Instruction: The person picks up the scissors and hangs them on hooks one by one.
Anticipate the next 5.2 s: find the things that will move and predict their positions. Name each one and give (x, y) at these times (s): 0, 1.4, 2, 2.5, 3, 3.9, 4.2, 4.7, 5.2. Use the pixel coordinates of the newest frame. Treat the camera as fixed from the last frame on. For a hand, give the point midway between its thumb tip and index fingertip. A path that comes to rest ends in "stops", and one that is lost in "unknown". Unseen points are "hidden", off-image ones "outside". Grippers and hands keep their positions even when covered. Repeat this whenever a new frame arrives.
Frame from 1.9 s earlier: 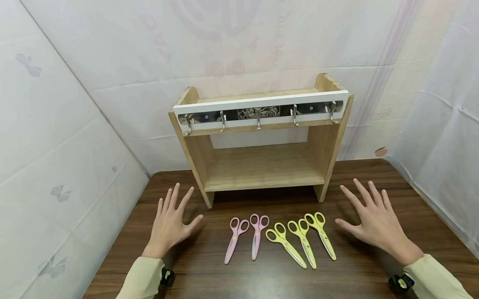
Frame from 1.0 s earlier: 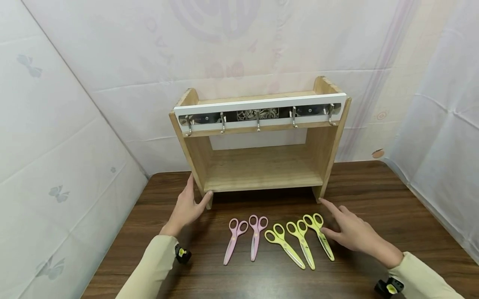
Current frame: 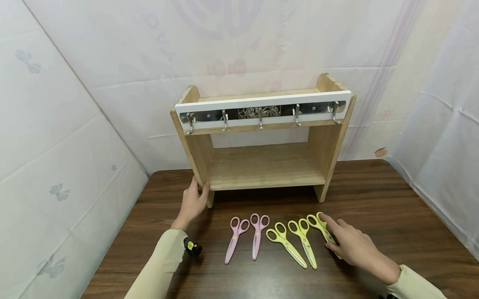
yellow scissors: (324, 231) (328, 222) (334, 185) (338, 160) (340, 140) (334, 141) (333, 141) (330, 141) (329, 141)
right hand: (316, 232) (332, 236) (341, 195) (343, 169) (343, 149) (334, 150) (333, 150) (329, 152) (327, 152)

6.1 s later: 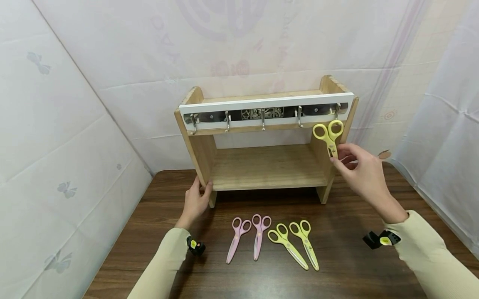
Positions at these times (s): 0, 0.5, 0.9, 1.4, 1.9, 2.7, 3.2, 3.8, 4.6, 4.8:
yellow scissors: (306, 242) (306, 242) (306, 242) (306, 242) (305, 241) (308, 240) (311, 237) (313, 231) (314, 228) (314, 223)
right hand: (328, 155) (329, 180) (307, 212) (299, 236) (300, 244) (305, 241) (314, 246) (317, 240) (318, 237) (319, 231)

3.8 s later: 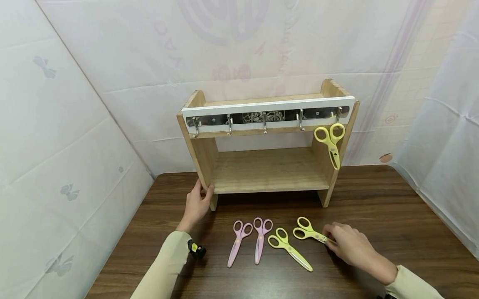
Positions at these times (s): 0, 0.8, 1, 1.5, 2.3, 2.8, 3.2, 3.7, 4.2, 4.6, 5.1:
yellow scissors: (315, 235) (316, 232) (315, 226) (316, 200) (312, 158) (305, 147) (303, 147) (303, 149) (302, 149) stops
right hand: (319, 244) (320, 241) (321, 234) (323, 206) (317, 166) (309, 157) (305, 157) (305, 160) (303, 161) (302, 160) (298, 159)

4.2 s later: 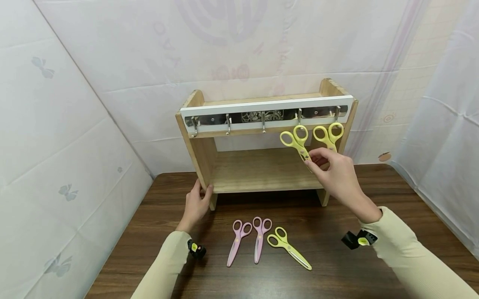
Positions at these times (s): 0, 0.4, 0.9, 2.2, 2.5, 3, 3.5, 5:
right hand: (302, 160) (300, 159) (297, 159) (296, 162) (300, 172) (290, 217) (287, 251) (296, 251)

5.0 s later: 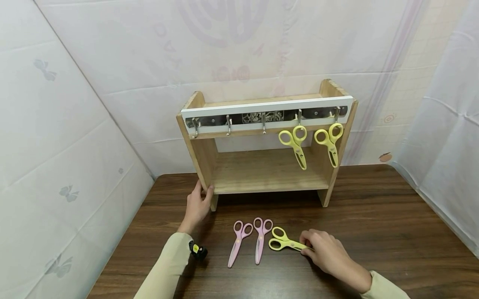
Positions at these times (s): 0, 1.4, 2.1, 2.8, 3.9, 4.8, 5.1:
yellow scissors: (291, 243) (281, 188) (274, 160) (269, 150) (267, 151) stops
right hand: (297, 252) (288, 194) (279, 169) (271, 163) (271, 167) (265, 169) (265, 169)

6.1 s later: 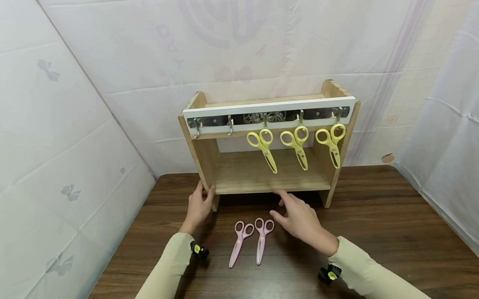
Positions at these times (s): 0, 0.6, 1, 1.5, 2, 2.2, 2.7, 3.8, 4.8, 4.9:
pink scissors: (262, 238) (262, 238) (262, 238) (262, 238) (262, 239) (263, 240) (266, 242) (269, 240) (266, 225) (264, 219)
right hand: (266, 203) (253, 233) (251, 241) (250, 247) (250, 249) (252, 252) (262, 249) (273, 245) (271, 228) (268, 222)

